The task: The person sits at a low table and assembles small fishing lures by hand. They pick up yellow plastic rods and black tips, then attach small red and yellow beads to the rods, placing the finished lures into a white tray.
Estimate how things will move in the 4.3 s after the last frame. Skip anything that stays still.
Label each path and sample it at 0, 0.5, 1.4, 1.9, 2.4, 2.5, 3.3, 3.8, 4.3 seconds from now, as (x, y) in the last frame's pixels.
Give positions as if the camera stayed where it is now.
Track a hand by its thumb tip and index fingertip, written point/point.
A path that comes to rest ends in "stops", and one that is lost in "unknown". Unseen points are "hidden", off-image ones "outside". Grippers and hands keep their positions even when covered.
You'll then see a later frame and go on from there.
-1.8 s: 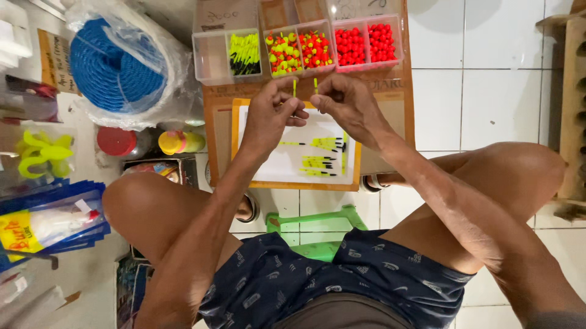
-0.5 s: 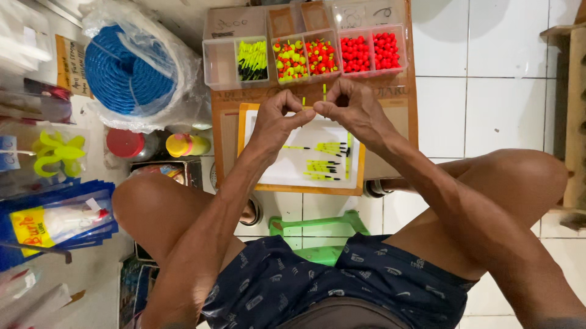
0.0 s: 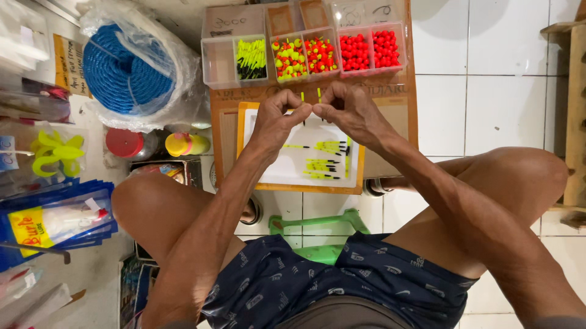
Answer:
yellow rod with black tip: (303, 108) (302, 103) (309, 105) (309, 105) (309, 99) (295, 86) hidden hidden hidden
yellow rod with black tip: (320, 102) (320, 102) (314, 106) (317, 105) (313, 100) (300, 87) hidden hidden hidden
yellow rod with black tip: (296, 146) (296, 146) (296, 146) (296, 146) (296, 146) (296, 146) (294, 143) (313, 94) (293, 86)
left hand: (310, 106)/(303, 110) (307, 97)/(306, 104) (312, 102)/(312, 101) (314, 101)/(314, 99) (314, 102)/(314, 97) (300, 87)/(302, 83) (260, 56)/(254, 41) (317, 95)/(326, 99) (297, 77)/(294, 90)
right hand: (313, 110)/(322, 113) (313, 106)/(320, 112) (307, 116)/(316, 121) (306, 113)/(316, 118) (304, 118)/(315, 118) (307, 119)/(316, 116) (307, 141)/(309, 142) (318, 100)/(329, 102) (341, 145)/(333, 143)

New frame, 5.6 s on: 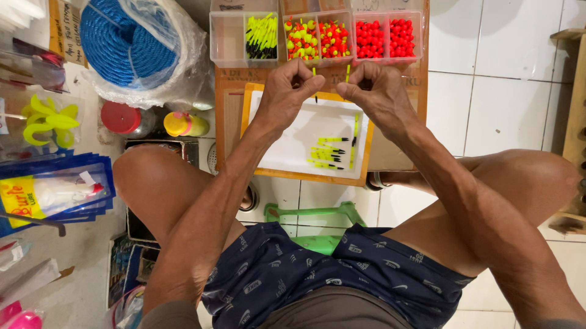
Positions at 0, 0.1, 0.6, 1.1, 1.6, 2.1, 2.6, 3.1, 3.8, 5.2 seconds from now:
yellow rod with black tip: (315, 85) (318, 85) (316, 85) (303, 57) hidden hidden hidden hidden hidden hidden
yellow rod with black tip: (347, 80) (347, 79) (331, 82) (307, 61) hidden hidden hidden hidden hidden hidden
yellow rod with black tip: hidden hidden hidden hidden hidden (337, 98) (307, 71) (312, 80) (313, 81) (316, 84)
yellow rod with black tip: hidden hidden hidden hidden hidden (333, 128) (329, 132) (347, 87) (339, 80) (333, 79)
left hand: (323, 79)/(307, 87) (322, 77)/(308, 90) (328, 82)/(306, 86) (308, 56)/(307, 55) (264, 38)/(264, 24) (342, 94)/(344, 84) (305, 75)/(310, 65) (318, 86)/(306, 88) (321, 84)/(305, 90) (320, 82)/(314, 90)
right hand: (337, 85)/(352, 92) (341, 80)/(356, 94) (321, 87)/(340, 92) (332, 130)/(337, 116) (347, 126)/(346, 128) (340, 99)/(342, 104) (341, 131)/(339, 130) (335, 90)/(356, 92) (331, 79)/(342, 89) (324, 79)/(337, 90)

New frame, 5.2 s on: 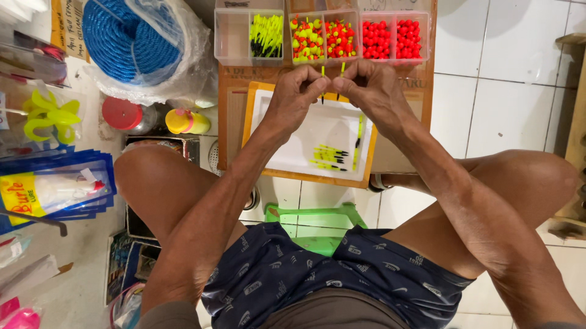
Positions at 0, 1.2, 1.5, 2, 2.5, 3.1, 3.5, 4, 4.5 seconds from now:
yellow rod with black tip: (322, 84) (280, 28) hidden hidden hidden hidden hidden hidden hidden
yellow rod with black tip: (341, 80) (283, 33) hidden hidden hidden hidden hidden hidden hidden
left hand: (327, 82)/(320, 91) (282, 29)/(282, 31) (279, 30)/(272, 30) (274, 27)/(260, 38) (303, 81)/(328, 82) (324, 149)/(322, 140) (323, 148)/(320, 142) (312, 128)/(329, 128) (320, 127)/(324, 129)
right hand: (331, 79)/(344, 91) (352, 132)/(358, 137) (356, 135)/(361, 141) (342, 133)/(341, 130) (354, 142)/(353, 146) (353, 152)/(354, 150) (361, 126)/(358, 123) (353, 142)/(343, 137) (350, 137)/(339, 137)

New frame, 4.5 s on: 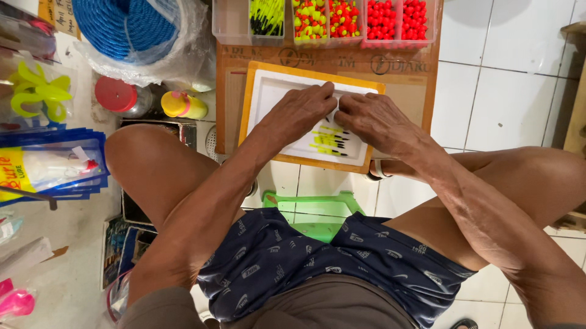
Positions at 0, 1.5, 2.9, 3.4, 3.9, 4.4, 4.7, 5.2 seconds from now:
yellow rod with black tip: (326, 115) (337, 61) (330, 60) (322, 54) hidden hidden hidden hidden
yellow rod with black tip: hidden (365, 55) (358, 58) (351, 54) (333, 42) (292, 5) hidden hidden
left hand: (322, 109)/(326, 111) (332, 70)/(340, 73) (335, 68)/(323, 76) (327, 63)/(323, 67) (262, 16)/outside (261, 8)/(258, 4) (246, 16)/(256, 21) (297, 73)/(300, 81)
right hand: (352, 121)/(341, 121) (361, 62)/(359, 78) (346, 67)/(364, 76) (345, 64)/(353, 73) (329, 52)/(337, 54) (284, 11)/outside (328, 48)/(331, 57) (350, 124)/(342, 125)

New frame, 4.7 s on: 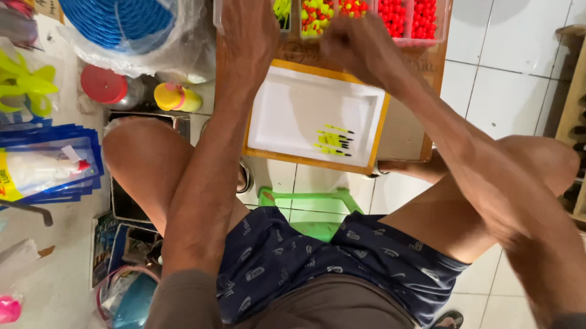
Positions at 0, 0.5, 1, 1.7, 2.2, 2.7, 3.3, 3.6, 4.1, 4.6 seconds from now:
bunch of yellow rods with black tips: (333, 140) (333, 140) (332, 139) (331, 137) (358, 99) (350, 93) (341, 104) (345, 94) stops
left hand: (250, 6)/(261, 12) (302, 70)/(306, 78) (293, 82)/(304, 88) (318, 90)/(318, 98) (342, 105)/(349, 99) (351, 93)/(349, 90) (341, 105)/(338, 105) (340, 90)/(344, 94) (346, 96)/(342, 90) (349, 96)/(345, 93)
right hand: (336, 44)/(339, 54) (355, 123)/(346, 125) (354, 139)/(339, 134) (346, 142)/(338, 139) (351, 108)/(357, 104) (342, 104)/(354, 86) (350, 111)/(347, 104) (352, 100)/(349, 92) (353, 98)/(357, 97) (354, 96)/(361, 98)

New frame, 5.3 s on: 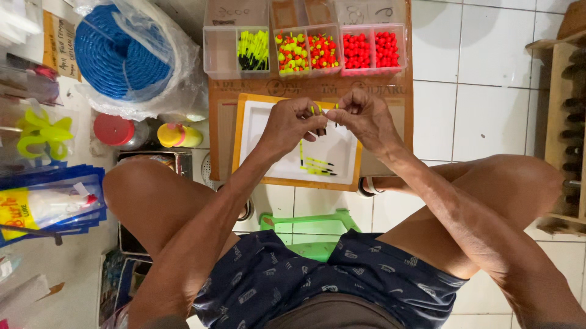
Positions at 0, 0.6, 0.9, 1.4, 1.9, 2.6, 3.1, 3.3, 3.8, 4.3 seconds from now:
bunch of yellow rods with black tips: (318, 118) (323, 116) (322, 109) (324, 109) (329, 105) (291, 75) hidden hidden hidden hidden
yellow rod with black tip: (301, 153) (301, 153) (301, 153) (301, 153) (301, 153) (301, 153) (301, 153) (301, 153) (304, 151) (296, 109)
left hand: (329, 121)/(321, 119) (319, 113)/(324, 106) (320, 104)/(316, 96) (320, 109)/(321, 98) (325, 109)/(329, 109) (294, 81)/(292, 88) (244, 56)/(250, 56) (238, 51)/(251, 48) (287, 88)/(295, 93) (292, 114)/(292, 116)
right hand: (331, 112)/(339, 110) (322, 118)/(324, 114) (326, 109)/(326, 106) (328, 111)/(327, 116) (322, 103)/(324, 99) (328, 93)/(326, 78) (317, 124)/(312, 113) (318, 141)/(307, 136) (316, 142)/(312, 146) (321, 149)/(323, 142)

